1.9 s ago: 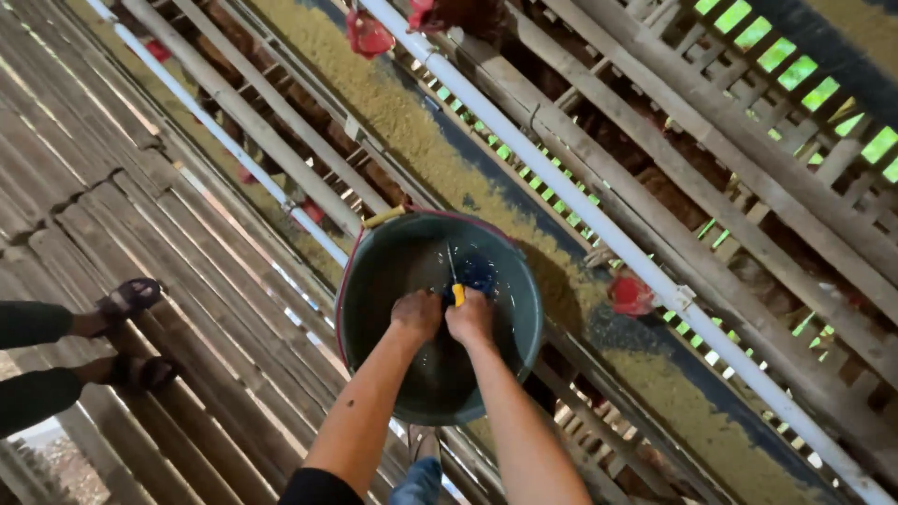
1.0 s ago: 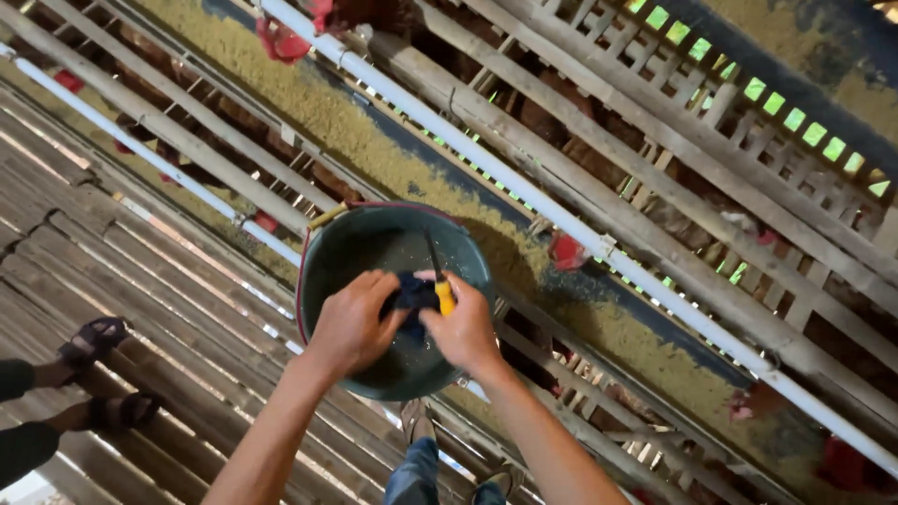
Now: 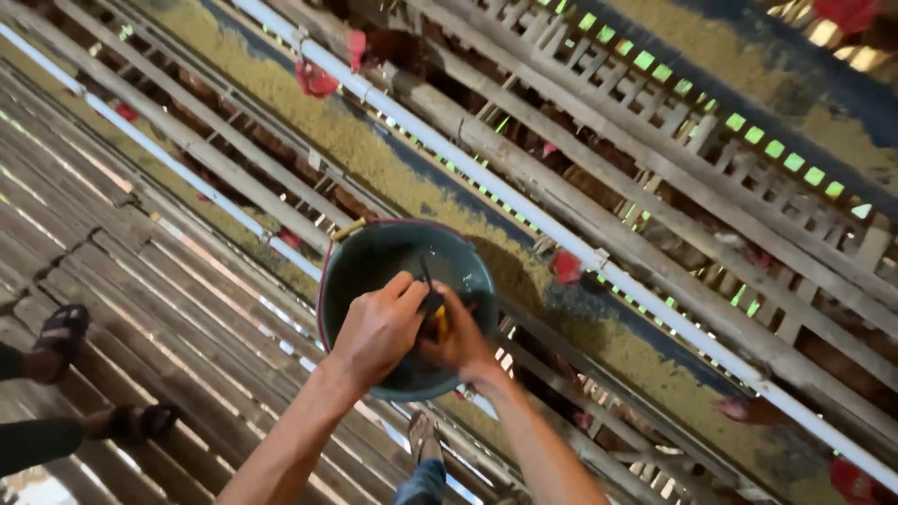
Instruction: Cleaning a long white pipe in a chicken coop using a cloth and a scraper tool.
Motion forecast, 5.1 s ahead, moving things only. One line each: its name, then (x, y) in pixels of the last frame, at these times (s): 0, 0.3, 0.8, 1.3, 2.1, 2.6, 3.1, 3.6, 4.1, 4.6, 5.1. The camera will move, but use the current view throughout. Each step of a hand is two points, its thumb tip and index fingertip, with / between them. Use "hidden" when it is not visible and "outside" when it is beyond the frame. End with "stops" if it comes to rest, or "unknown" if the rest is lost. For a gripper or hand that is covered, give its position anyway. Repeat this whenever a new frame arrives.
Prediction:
dark blue cloth: (428, 309) (412, 309) (412, 319) (403, 314) (383, 301) (392, 310) (403, 321) (403, 313) (406, 323) (416, 317) (404, 339)
yellow-handled scraper: (438, 311) (430, 325) (430, 314) (473, 314) (441, 321) (441, 314) (441, 320) (454, 322) (445, 323) (456, 327) (434, 350)
left hand: (420, 309)/(421, 300) (400, 298)/(419, 273) (400, 352)/(418, 293) (398, 313)/(417, 296) (378, 297)/(393, 303) (377, 294)/(383, 292) (366, 259)/(382, 296) (386, 271)/(389, 293) (383, 266)/(390, 296) (416, 293)/(412, 306) (416, 365)/(418, 322)
right hand: (402, 345)/(411, 298) (392, 348)/(420, 305) (403, 330)/(417, 304) (450, 326)/(451, 295) (422, 313)/(425, 326) (414, 311)/(424, 318) (422, 313)/(425, 304) (430, 308)/(437, 314) (429, 312)/(430, 319) (430, 303)/(430, 320) (417, 334)/(417, 330)

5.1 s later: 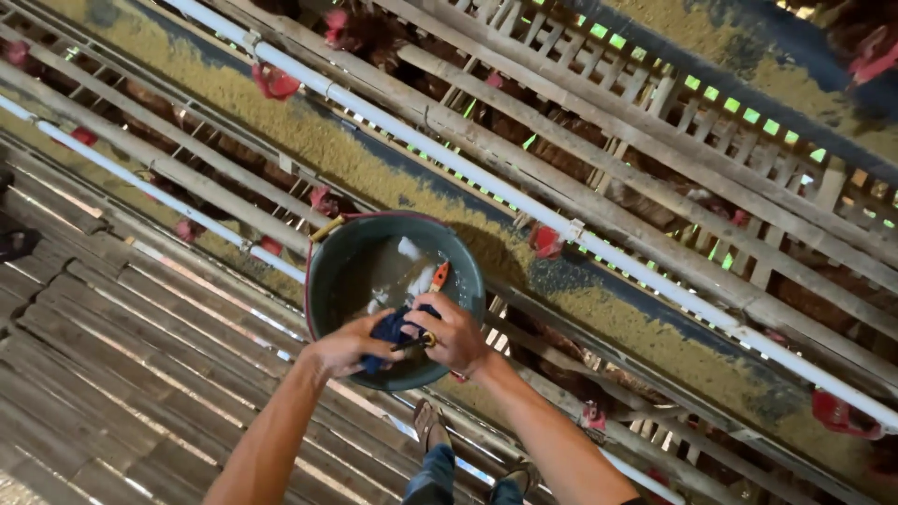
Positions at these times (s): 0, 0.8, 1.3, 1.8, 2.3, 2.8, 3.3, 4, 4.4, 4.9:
dark green bucket: (396, 300) (396, 300) (396, 300) (396, 300) (396, 300) (396, 300) (396, 300) (393, 300) (400, 322) (506, 410)
dark blue cloth: (394, 332) (411, 319) (393, 332) (412, 324) (410, 325) (410, 318) (415, 315) (440, 331) stops
yellow-handled scraper: (425, 339) (436, 318) (418, 315) (432, 330) (430, 331) (430, 302) (453, 303) (467, 299) (484, 319) (603, 406)
left hand: (409, 356)/(407, 315) (397, 332)/(394, 309) (404, 351)/(404, 347) (391, 316)/(401, 308) (393, 311)/(400, 309) (389, 325)/(397, 315) (408, 325)/(401, 306) (322, 279)/(316, 280) (315, 303)/(313, 302) (420, 383)/(419, 381)
right hand: (406, 326)/(406, 322) (407, 295)/(412, 313) (402, 316)/(405, 308) (423, 309)/(420, 320) (421, 312)/(414, 321) (419, 304)/(423, 317) (444, 294)/(451, 295) (460, 299)/(469, 296) (475, 319)/(487, 312) (594, 403)/(590, 414)

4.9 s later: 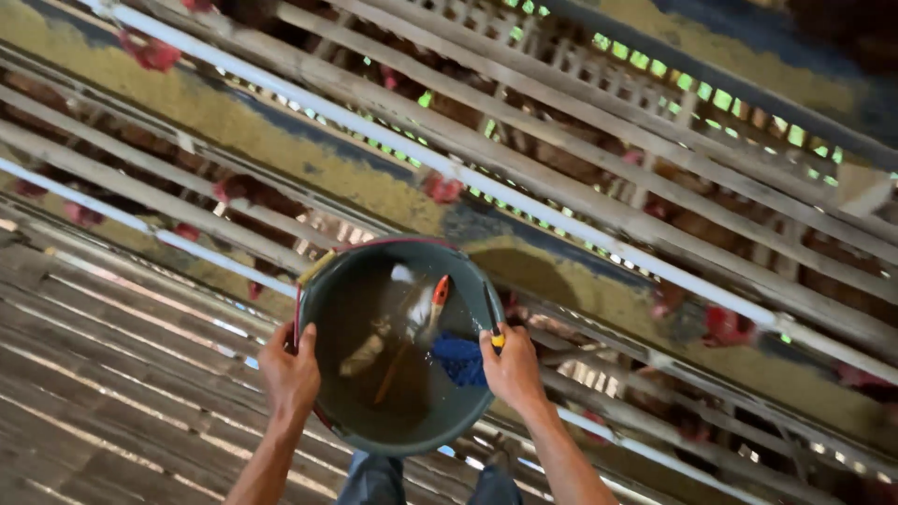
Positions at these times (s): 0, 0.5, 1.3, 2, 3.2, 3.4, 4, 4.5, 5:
dark green bucket: (400, 345) (566, 406) (636, 431) (702, 453) (764, 472) stops
dark blue cloth: (459, 359) (459, 359) (459, 359) (459, 359) (765, 489) (770, 500) (797, 479) (765, 470) (764, 465)
yellow-handled scraper: (497, 334) (658, 393) (722, 419) (793, 442) (799, 497) (814, 504) outside outside (854, 497)
left hand: (309, 324)/(312, 326) (479, 388)/(478, 388) (568, 427)/(559, 420) (656, 470)/(644, 451) (728, 493)/(686, 457) (723, 498)/(661, 459) outside (787, 491)/(772, 472) (804, 460)/(801, 484)
right hand: (486, 330)/(487, 344) (646, 387)/(646, 403) (712, 414)/(705, 422) (779, 434)/(776, 450) (794, 485)/(799, 484) (803, 493)/(810, 494) outside/(879, 482) (810, 482)/(810, 486) (832, 471)/(813, 493)

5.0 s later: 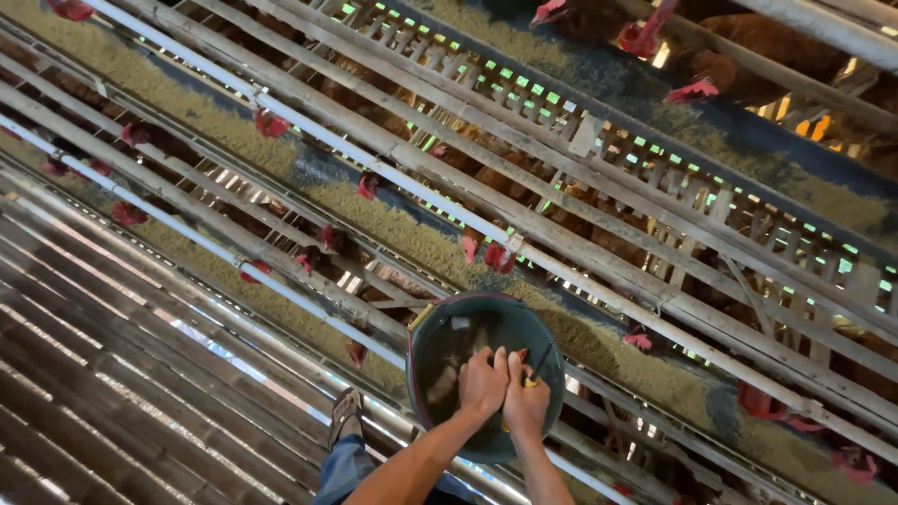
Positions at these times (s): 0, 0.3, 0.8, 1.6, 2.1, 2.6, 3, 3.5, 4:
dark blue cloth: (502, 376) (500, 380) (500, 379) (527, 402) (508, 399) (508, 388) stops
yellow-handled scraper: (530, 380) (518, 381) (524, 394) (528, 423) (562, 391) (531, 396) (520, 408) (512, 417) (517, 416)
left hand: (499, 349)/(498, 372) (491, 354)/(493, 372) (491, 335)/(484, 357) (553, 394)/(538, 378) (507, 371)/(513, 351) (490, 412)/(485, 398) (501, 359)/(511, 329) (506, 359)/(495, 361) (505, 357)/(505, 340)
right hand: (515, 355)/(500, 378) (511, 361)/(496, 377) (522, 357)/(510, 357) (550, 363)/(524, 368) (518, 405)/(526, 385) (493, 411)/(502, 384) (518, 364)/(514, 388) (519, 365)/(510, 392) (515, 363)/(506, 382)

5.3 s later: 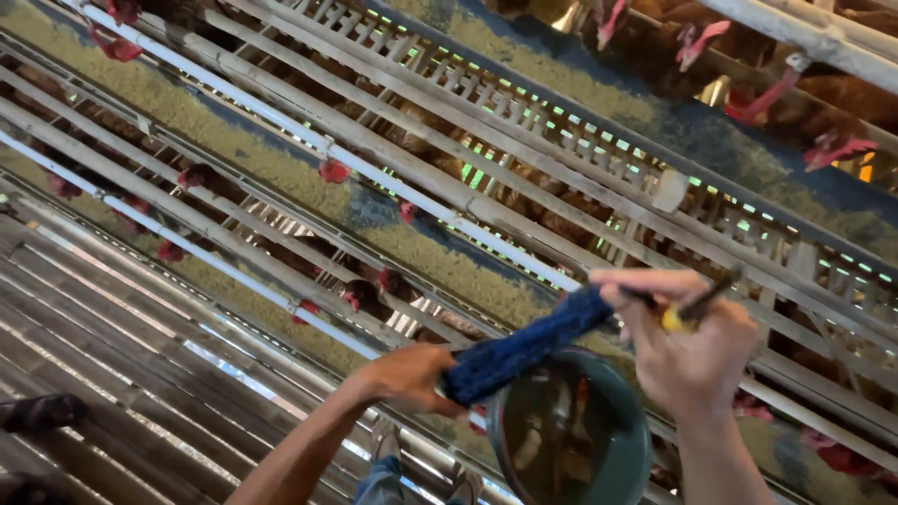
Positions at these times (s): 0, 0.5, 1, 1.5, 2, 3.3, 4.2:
dark blue cloth: (526, 346) (396, 262) (424, 197) (423, 204) (437, 221) (462, 252) (433, 231)
yellow-handled scraper: (683, 313) (553, 268) (493, 210) (425, 238) (447, 249) (490, 273) (453, 252)
left hand: (461, 421)/(457, 404) (330, 268)/(334, 230) (402, 186)/(392, 173) (384, 200)/(377, 190) (413, 252)/(406, 235) (444, 318)/(458, 300) (406, 258)/(409, 238)
right hand: (611, 293)/(611, 276) (511, 274)/(523, 273) (476, 213)/(497, 197) (418, 250)/(425, 239) (436, 263)/(439, 252) (475, 283)/(489, 266) (444, 255)/(449, 246)

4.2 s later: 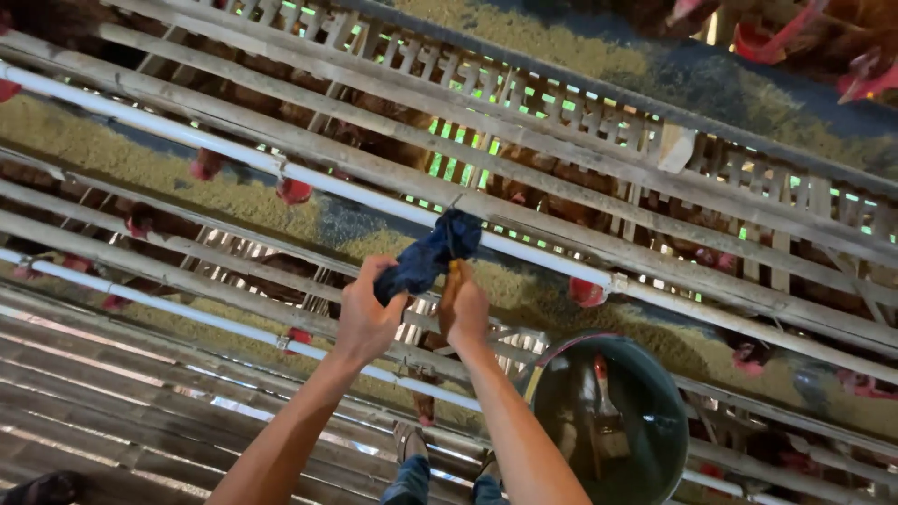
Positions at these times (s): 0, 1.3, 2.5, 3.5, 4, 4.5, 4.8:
dark blue cloth: (429, 255) (434, 256) (430, 258) (358, 246) (386, 204) (403, 212) (388, 196)
yellow-handled scraper: (453, 267) (467, 275) (461, 273) (421, 277) (426, 247) (440, 222) (447, 219)
left hand: (405, 292)/(403, 269) (412, 291)/(410, 271) (400, 302)/(398, 278) (349, 263)/(365, 229) (357, 209)/(370, 186) (387, 219)/(401, 191) (369, 207)/(378, 177)
right hand: (444, 273)/(447, 259) (457, 275)/(461, 260) (463, 282)/(464, 261) (412, 299)/(413, 278) (435, 261)/(434, 274) (443, 256)/(451, 243) (460, 232)/(464, 234)

